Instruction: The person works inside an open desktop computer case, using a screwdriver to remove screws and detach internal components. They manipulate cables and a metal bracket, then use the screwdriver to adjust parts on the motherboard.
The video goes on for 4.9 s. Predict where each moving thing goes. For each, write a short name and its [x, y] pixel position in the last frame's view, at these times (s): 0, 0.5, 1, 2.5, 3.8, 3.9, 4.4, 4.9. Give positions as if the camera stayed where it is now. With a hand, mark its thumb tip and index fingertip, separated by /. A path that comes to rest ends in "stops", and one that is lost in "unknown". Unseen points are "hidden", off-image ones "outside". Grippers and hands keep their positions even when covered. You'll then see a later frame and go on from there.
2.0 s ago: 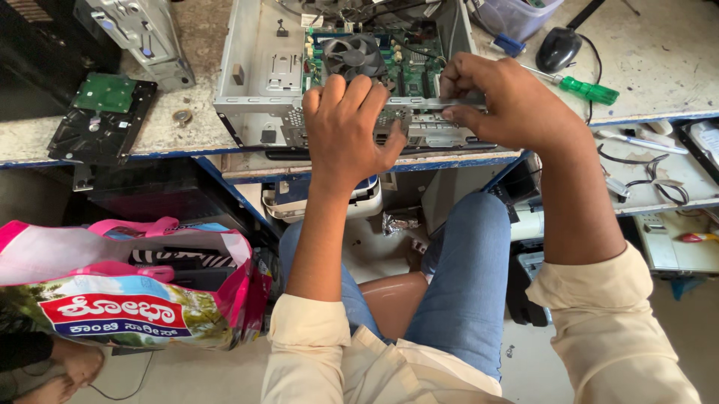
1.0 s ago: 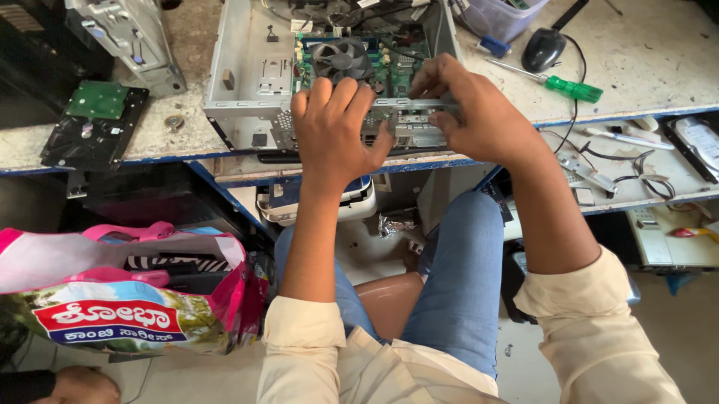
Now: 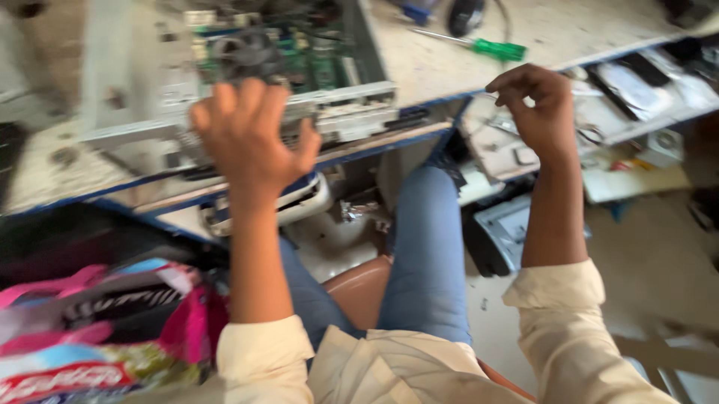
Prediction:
thin metal slot cover: hidden hidden hidden [365, 84] [352, 82] [351, 81] [347, 82] [345, 85]
right hand: [498, 95]/[494, 89] [503, 153]/[507, 141] [521, 112]/[523, 111] [371, 78]/[373, 67] [370, 88]/[356, 77] [366, 84]/[352, 72] [362, 80]/[346, 70] [361, 81]/[344, 75]

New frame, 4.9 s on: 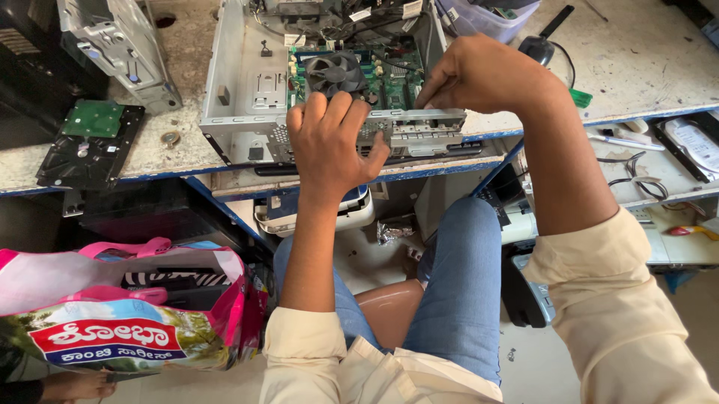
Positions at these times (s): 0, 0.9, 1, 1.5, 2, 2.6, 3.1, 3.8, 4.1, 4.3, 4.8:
flat silver metal bracket: [575, 188] [575, 188] [575, 188] [575, 188] [575, 188] [575, 188] [575, 188] [575, 188] [575, 188] [559, 182] [553, 192]
right hand: [436, 106]/[421, 98] [443, 116]/[425, 107] [444, 124]/[425, 107] [444, 126]/[427, 104] [440, 126]/[420, 99] [443, 129]/[423, 103] [439, 130]/[429, 102] [607, 155]/[609, 148] [575, 190]/[579, 179] [546, 182]/[557, 170] [552, 172]/[560, 156]

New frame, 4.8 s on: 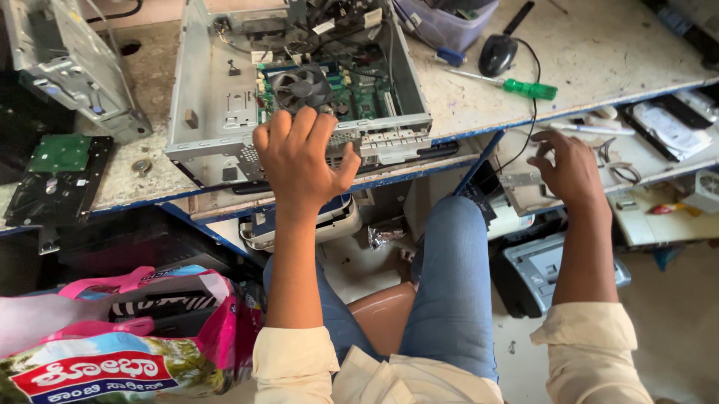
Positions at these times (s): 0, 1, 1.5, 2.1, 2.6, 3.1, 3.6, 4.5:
left hand: [353, 143]/[330, 124] [351, 144]/[331, 126] [362, 146]/[341, 126] [412, 136]/[417, 90] [406, 133]/[409, 110] [409, 135]/[406, 116] [413, 111]/[406, 116] [408, 105]/[398, 118]
right hand: [528, 160]/[534, 143] [432, 107]/[422, 98] [428, 164]/[426, 112] [411, 165]/[426, 108] [405, 169]/[420, 150] [398, 163]/[418, 146] [393, 166]/[414, 148] [392, 163]/[418, 148]

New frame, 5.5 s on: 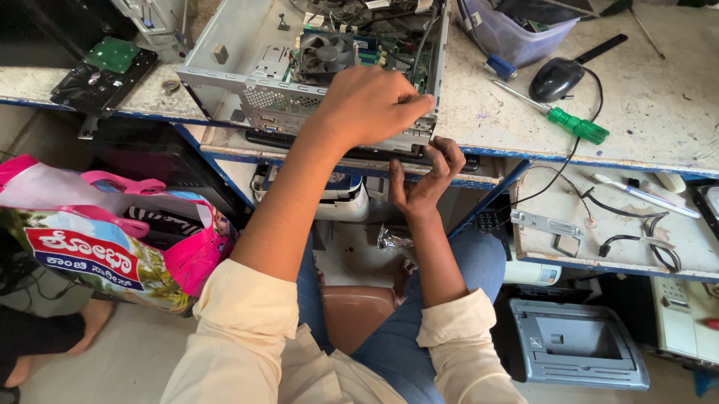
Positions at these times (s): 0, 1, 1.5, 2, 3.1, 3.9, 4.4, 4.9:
left hand: [423, 106]/[399, 119] [410, 120]/[414, 106] [412, 119]/[419, 102] [414, 121]/[419, 110] [410, 119]/[408, 117] [409, 118]/[399, 125] [405, 112]/[420, 88] [403, 114]/[420, 90]
right hand: [396, 158]/[428, 147] [394, 158]/[419, 141] [395, 157]/[417, 142] [395, 157]/[421, 143] [398, 157]/[423, 143] [408, 158]/[444, 141] [407, 160]/[444, 141] [405, 160]/[439, 143]

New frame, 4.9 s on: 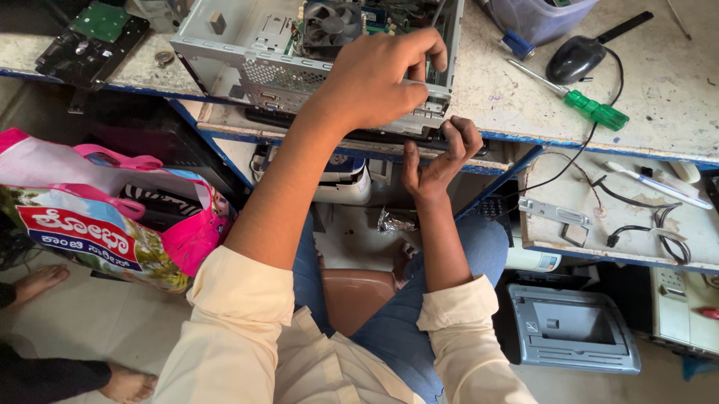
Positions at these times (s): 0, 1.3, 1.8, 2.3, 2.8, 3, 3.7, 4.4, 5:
flat silver metal bracket: [555, 212] [555, 212] [555, 212] [555, 212] [555, 212] [555, 212] [564, 213] [574, 214] [432, 99]
left hand: [411, 89]/[431, 63] [394, 139]/[368, 69] [399, 79]/[369, 76] [400, 80]/[372, 77] [398, 81]/[369, 78] [406, 102]/[368, 75] [401, 111]/[370, 76] [402, 109]/[368, 71] [399, 116]/[388, 70]
right hand: [410, 139]/[447, 123] [408, 140]/[446, 125] [411, 138]/[444, 125] [412, 140]/[445, 126] [412, 140]/[442, 128] [412, 141]/[444, 128] [499, 170]/[515, 159] [582, 201]/[595, 193] [455, 120]/[480, 101]

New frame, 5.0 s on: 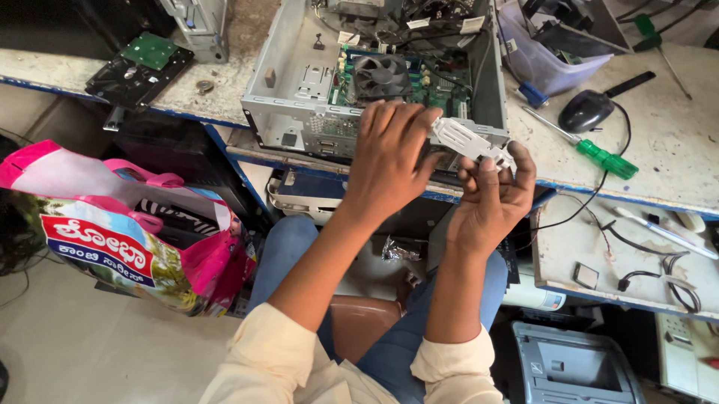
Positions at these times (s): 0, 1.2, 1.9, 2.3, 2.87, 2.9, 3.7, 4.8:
open desktop computer case: [382, 73] [392, 92] [411, 104] [402, 93] [415, 95] [413, 94] [398, 89] [385, 94]
flat silver metal bracket: [470, 143] [454, 139] [448, 232] [524, 146] [481, 171] [481, 171] [429, 183] [670, 288]
left hand: [437, 155]/[432, 113] [403, 200]/[387, 159] [372, 186]/[335, 145] [450, 192]/[405, 171] [442, 201]/[427, 169] [426, 197]/[410, 166] [313, 207]/[311, 197] [336, 214]/[305, 202]
right hand: [488, 162]/[512, 147] [471, 165]/[491, 155] [454, 232]/[471, 236] [552, 171]/[563, 179] [490, 171]/[498, 171] [490, 171]/[499, 172] [459, 195]/[466, 199] [671, 259]/[681, 255]

